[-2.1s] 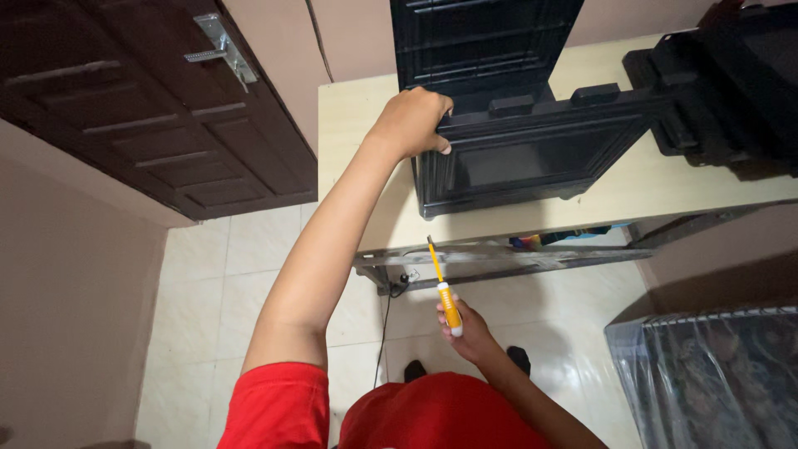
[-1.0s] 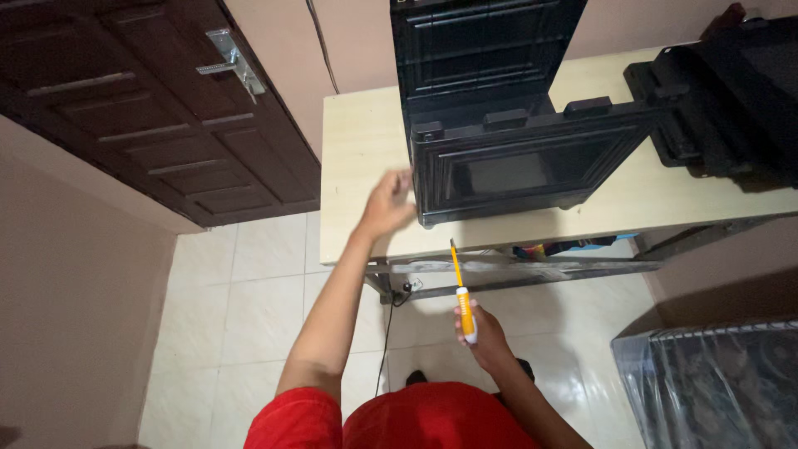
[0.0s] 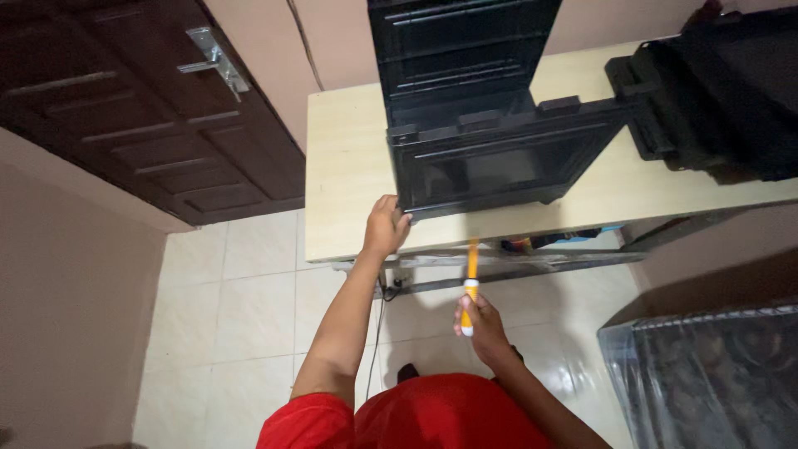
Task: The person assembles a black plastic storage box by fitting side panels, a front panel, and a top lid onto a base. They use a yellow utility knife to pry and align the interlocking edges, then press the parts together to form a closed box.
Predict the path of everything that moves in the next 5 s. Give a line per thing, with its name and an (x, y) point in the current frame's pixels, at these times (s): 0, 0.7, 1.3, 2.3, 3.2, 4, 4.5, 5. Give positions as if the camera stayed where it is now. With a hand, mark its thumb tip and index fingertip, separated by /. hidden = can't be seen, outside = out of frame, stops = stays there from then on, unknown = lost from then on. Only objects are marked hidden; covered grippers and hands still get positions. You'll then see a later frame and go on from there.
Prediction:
yellow and white screwdriver: (471, 287) (598, 186) (575, 180) (574, 185) (592, 182) (630, 173) (635, 167) (644, 170)
black plastic box base with two side panels: (474, 132) (493, 120) (497, 108) (499, 112) (533, 101) (525, 115) (519, 107) (526, 111)
left hand: (407, 217)/(400, 200) (487, 209)/(451, 187) (577, 140)/(607, 91) (576, 144)/(612, 99) (581, 147)/(616, 100) (595, 145)/(602, 103) (573, 151)/(583, 108) (466, 142)/(407, 124)
right hand: (466, 298)/(460, 304) (570, 202)/(571, 185) (548, 198)/(552, 188) (548, 199)/(557, 192) (581, 197)/(585, 183) (626, 187)/(635, 171) (623, 187)/(637, 168) (611, 188)/(630, 169)

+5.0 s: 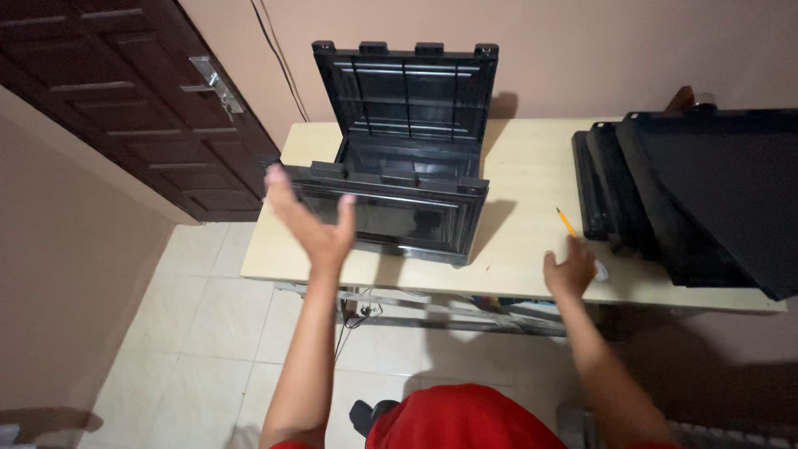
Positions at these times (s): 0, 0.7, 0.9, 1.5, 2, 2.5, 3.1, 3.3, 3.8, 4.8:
black plastic box base with two side panels: (401, 175) (384, 165) (380, 157) (363, 156) (356, 153) (356, 155) (349, 148) (358, 160) (381, 171) (393, 170)
left hand: (347, 195)/(278, 175) (297, 212)/(284, 193) (313, 218)/(302, 194) (343, 238)/(335, 209) (307, 149)/(292, 136) (324, 92)/(319, 80) (308, 125)/(304, 121) (307, 147)/(300, 140) (319, 185)/(306, 174) (316, 191)/(306, 177)
right hand: (548, 252)/(570, 236) (486, 237)/(490, 236) (502, 212)/(485, 214) (514, 174)/(499, 179) (432, 201)/(474, 198) (346, 220)/(417, 199) (410, 217)/(459, 160) (445, 216)/(466, 169) (490, 208)/(490, 181) (488, 207)/(488, 174)

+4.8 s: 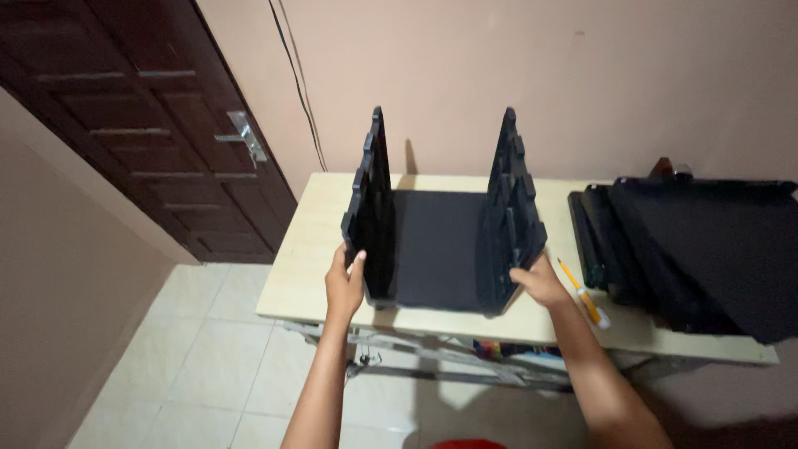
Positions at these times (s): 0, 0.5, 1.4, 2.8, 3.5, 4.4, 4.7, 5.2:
flat black plastic panel with embossed rectangle: (721, 249) (721, 249) (721, 249) (788, 255) (496, 360) (409, 349) (411, 345) (420, 331)
left hand: (361, 253)/(351, 240) (374, 284)/(367, 269) (392, 357)/(387, 338) (429, 360)/(424, 339) (376, 315)/(386, 296) (322, 340)/(338, 332) (324, 340)/(340, 322) (335, 328)/(343, 311)
right hand: (513, 274)/(511, 243) (507, 286)/(514, 269) (616, 358)/(611, 361) outside (632, 383)/(626, 357) (510, 348)/(506, 329) (512, 348)/(507, 327) (520, 341)/(517, 331)

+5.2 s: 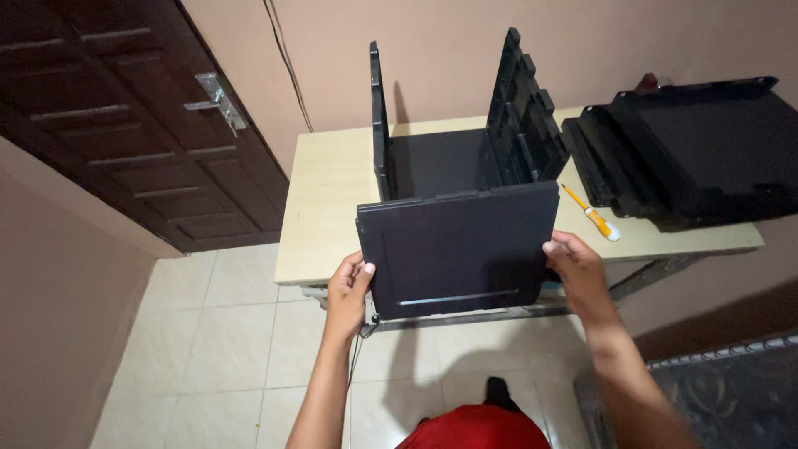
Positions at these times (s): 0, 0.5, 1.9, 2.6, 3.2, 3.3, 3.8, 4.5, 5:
flat black plastic panel with embossed rectangle: (456, 252) (471, 192) (476, 135) (480, 135) (480, 136) (480, 137) (476, 149) (472, 162) (474, 167)
left hand: (370, 264)/(374, 248) (374, 205)/(369, 176) (380, 137)/(380, 119) (381, 135)/(378, 120) (380, 138)/(378, 119) (381, 138)/(379, 118) (385, 149)/(382, 135) (387, 160)/(378, 123) (390, 165)/(387, 116)
right hand: (549, 249)/(543, 242) (577, 177)/(578, 146) (581, 115)/(586, 88) (583, 116)/(590, 89) (582, 119)/(592, 96) (582, 120)/(591, 100) (570, 133)/(572, 115) (562, 143)/(564, 121) (567, 143)/(565, 121)

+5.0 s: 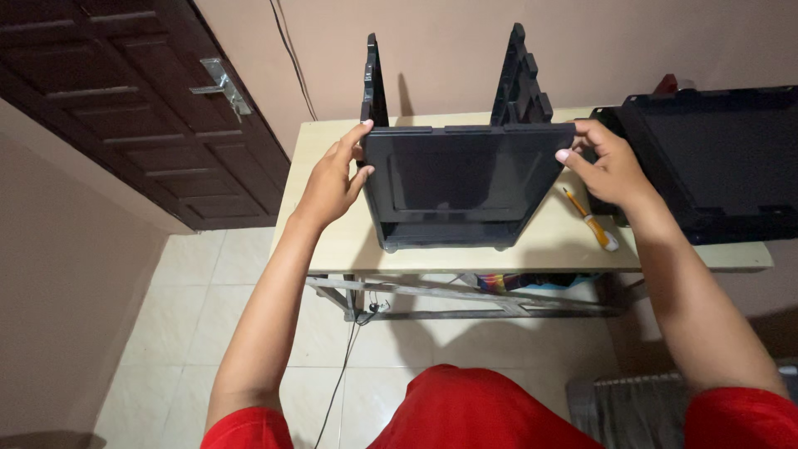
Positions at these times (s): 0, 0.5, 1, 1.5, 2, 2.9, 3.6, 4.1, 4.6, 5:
black plastic box base with two side panels: (449, 168) (449, 168) (449, 168) (449, 168) (449, 168) (449, 168) (449, 168) (449, 168) (440, 150) (439, 143)
flat black plastic panel with embossed rectangle: (461, 176) (459, 184) (458, 191) (456, 196) (456, 200) (456, 205) (455, 206) stops
left hand: (371, 171)/(366, 122) (372, 170)/(370, 134) (374, 171)/(374, 147) (375, 174)/(376, 151) (375, 176)/(377, 157) (375, 184)/(379, 168) (374, 187)/(379, 171) (378, 178)/(348, 160) (381, 171)/(357, 162) (381, 173)/(356, 163)
right hand: (559, 156)/(559, 132) (559, 161)/(560, 132) (558, 160)/(557, 142) (557, 163)/(555, 147) (554, 169)/(555, 153) (550, 178)/(551, 163) (547, 183)/(550, 167) (544, 174)/(569, 150) (531, 173)/(545, 158) (530, 176)/(546, 160)

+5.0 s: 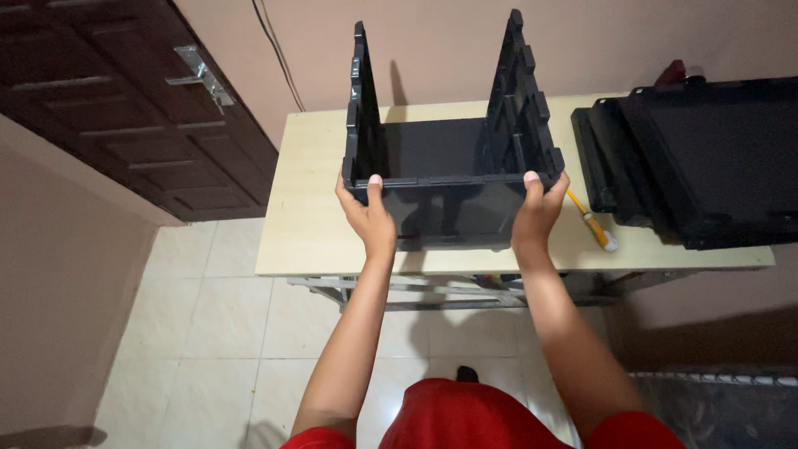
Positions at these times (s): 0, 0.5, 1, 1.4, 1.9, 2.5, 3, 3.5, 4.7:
left hand: (374, 177)/(347, 165) (374, 181)/(347, 168) (381, 196)/(347, 180) (386, 248)/(366, 220) (382, 245)/(369, 224) (378, 186)/(341, 168) (372, 174)/(343, 158) (374, 174)/(344, 159) (390, 299)/(359, 284)
right hand: (532, 176)/(549, 158) (531, 178)/(551, 162) (529, 186)/(547, 168) (496, 242)/(518, 223) (500, 243)/(524, 225) (539, 185)/(573, 159) (526, 166)/(554, 146) (532, 164)/(560, 149) (661, 293)/(641, 311)

